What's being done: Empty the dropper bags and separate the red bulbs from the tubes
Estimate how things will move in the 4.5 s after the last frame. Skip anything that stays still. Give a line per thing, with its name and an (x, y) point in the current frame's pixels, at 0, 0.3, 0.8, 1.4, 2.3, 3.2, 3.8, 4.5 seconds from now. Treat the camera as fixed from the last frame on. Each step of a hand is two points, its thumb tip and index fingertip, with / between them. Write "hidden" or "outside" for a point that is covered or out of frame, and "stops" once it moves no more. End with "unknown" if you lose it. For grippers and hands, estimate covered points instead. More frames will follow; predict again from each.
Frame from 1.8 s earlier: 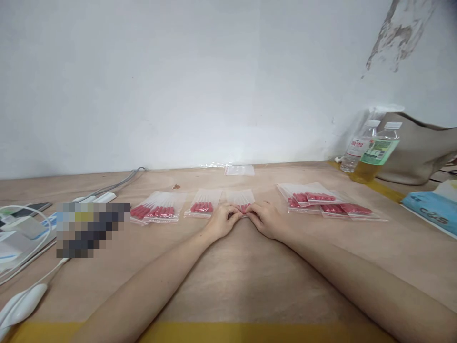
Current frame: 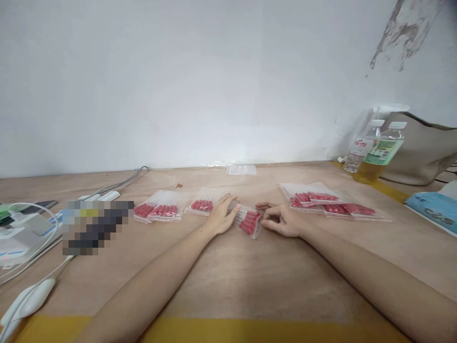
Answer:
clear zip bag of droppers: (245, 219) (246, 215) (244, 214) (242, 214) (243, 214) (242, 211) (240, 211) (243, 214)
bunch of red-bulb droppers: hidden hidden hidden hidden (250, 210) (267, 197) (272, 200) (269, 197)
left hand: (239, 204)/(241, 197) (243, 216)/(244, 207) (238, 221)/(237, 209) (237, 220)/(238, 209) (236, 217)/(238, 209) (234, 217)/(233, 208) (220, 210)/(221, 202) (234, 222)/(244, 214)
right hand: (262, 222)/(266, 226) (265, 210)/(259, 208) (259, 221)/(253, 210) (253, 223)/(246, 212) (252, 221)/(245, 212) (272, 193)/(274, 192) (272, 208)/(270, 207) (258, 211)/(251, 209)

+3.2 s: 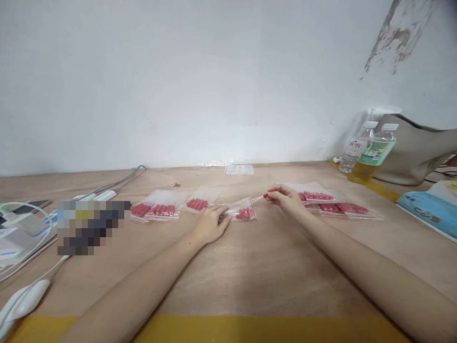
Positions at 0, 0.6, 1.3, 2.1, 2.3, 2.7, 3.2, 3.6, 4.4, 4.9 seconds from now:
clear zip bag of droppers: (239, 211) (236, 211) (240, 213) (236, 215) (236, 213) (239, 213) (236, 207) (238, 206) (234, 220) (187, 200)
bunch of red-bulb droppers: (241, 214) (240, 212) (244, 215) (247, 217) (252, 210) (265, 199) (282, 182) (272, 196) stops
left hand: (231, 216)/(230, 208) (217, 209)/(218, 202) (231, 222)/(240, 213) (233, 218)/(238, 209) (232, 218)/(237, 208) (232, 218)/(237, 208) (233, 218)/(232, 214) (236, 212)/(240, 210) (227, 210)/(230, 205) (180, 192)/(184, 186)
right hand: (269, 192)/(271, 192) (269, 208)/(267, 206) (254, 210)/(248, 208) (246, 227)/(250, 220) (250, 217)/(251, 217) (261, 203)/(264, 200) (281, 182)/(280, 179) (268, 198)/(268, 201) (261, 207)/(260, 202) (256, 216)/(254, 214)

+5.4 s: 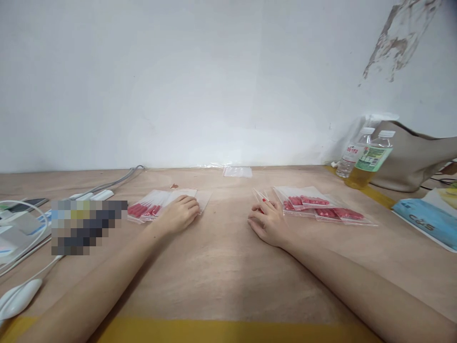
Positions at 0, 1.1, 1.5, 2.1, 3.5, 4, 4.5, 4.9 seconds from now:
clear zip bag of droppers: (196, 203) (215, 207) (223, 205) (223, 207) (224, 210) (228, 217) (224, 224) (222, 227)
left hand: (196, 215)/(201, 216) (222, 218)/(224, 221) (234, 220)/(232, 222) (234, 222)/(230, 221) (226, 212)/(229, 216) (224, 219)/(229, 210) (223, 231)/(223, 218) (225, 237)/(221, 223)
right hand: (252, 219)/(250, 220) (237, 221)/(234, 216) (239, 218)/(234, 219) (240, 217)/(239, 221) (235, 226)/(234, 228) (243, 216)/(239, 215) (235, 228)/(235, 217) (232, 229)/(232, 224)

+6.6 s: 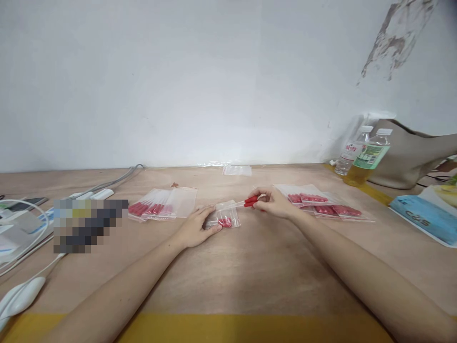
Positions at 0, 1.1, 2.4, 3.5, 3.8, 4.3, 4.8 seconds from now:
clear zip bag of droppers: (224, 215) (225, 220) (228, 222) (223, 208) (222, 211) (220, 220) (215, 238)
bunch of red-bulb droppers: (224, 223) (224, 228) (230, 223) (260, 194) (260, 196) stops
right hand: (256, 205)/(250, 200) (244, 219)/(242, 218) (237, 227)/(235, 221) (261, 202)/(252, 198) (252, 206)/(250, 198) (227, 238)/(220, 223) (235, 247)/(227, 235)

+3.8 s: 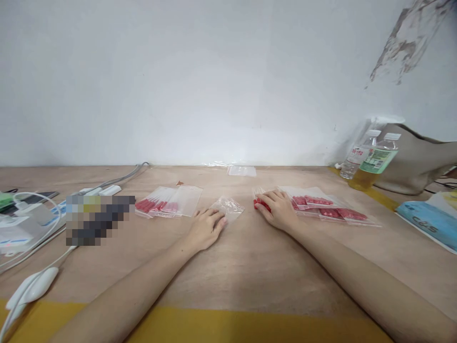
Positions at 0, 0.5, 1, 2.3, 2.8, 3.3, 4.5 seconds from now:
clear zip bag of droppers: (227, 210) (225, 219) (220, 236) (183, 203) (183, 203) (183, 203) (183, 199)
clear zip bag of droppers: (166, 203) (166, 203) (166, 203) (163, 200) (161, 186) (229, 207) (232, 211)
left hand: (225, 219)/(226, 216) (224, 214)/(224, 204) (224, 210)/(224, 207) (171, 195)/(164, 195) (158, 179)/(154, 179) (217, 198)/(219, 195) (208, 201)/(209, 198)
right hand: (258, 206)/(255, 198) (233, 237)/(225, 222) (240, 246)/(232, 234) (239, 236)/(235, 226) (239, 235)/(236, 226) (242, 225)/(240, 202) (248, 218)/(243, 222)

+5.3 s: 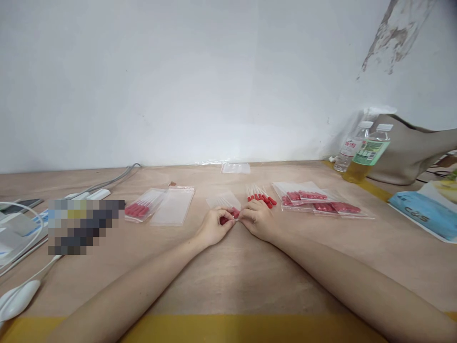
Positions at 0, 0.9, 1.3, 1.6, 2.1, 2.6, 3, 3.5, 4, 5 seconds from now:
clear zip bag of droppers: (225, 208) (225, 208) (228, 212) (232, 230) (229, 219) (230, 224) stops
bunch of red-bulb droppers: hidden hidden hidden hidden hidden hidden (233, 221) (238, 215) (275, 180) (274, 198)
left hand: (235, 220)/(235, 222) (234, 219)/(236, 223) (225, 208)/(226, 213) (226, 221)/(231, 206) (225, 228)/(226, 206) (226, 233)/(226, 205) (225, 234)/(226, 204) (227, 232)/(230, 210) stops
right hand: (242, 216)/(241, 220) (238, 216)/(238, 220) (238, 222)/(237, 227) (250, 224)/(248, 228) (249, 221)/(235, 210) (241, 220)/(242, 220) (235, 226)/(237, 221) (238, 222)/(238, 219) (277, 178)/(279, 177) (246, 219)/(244, 219)

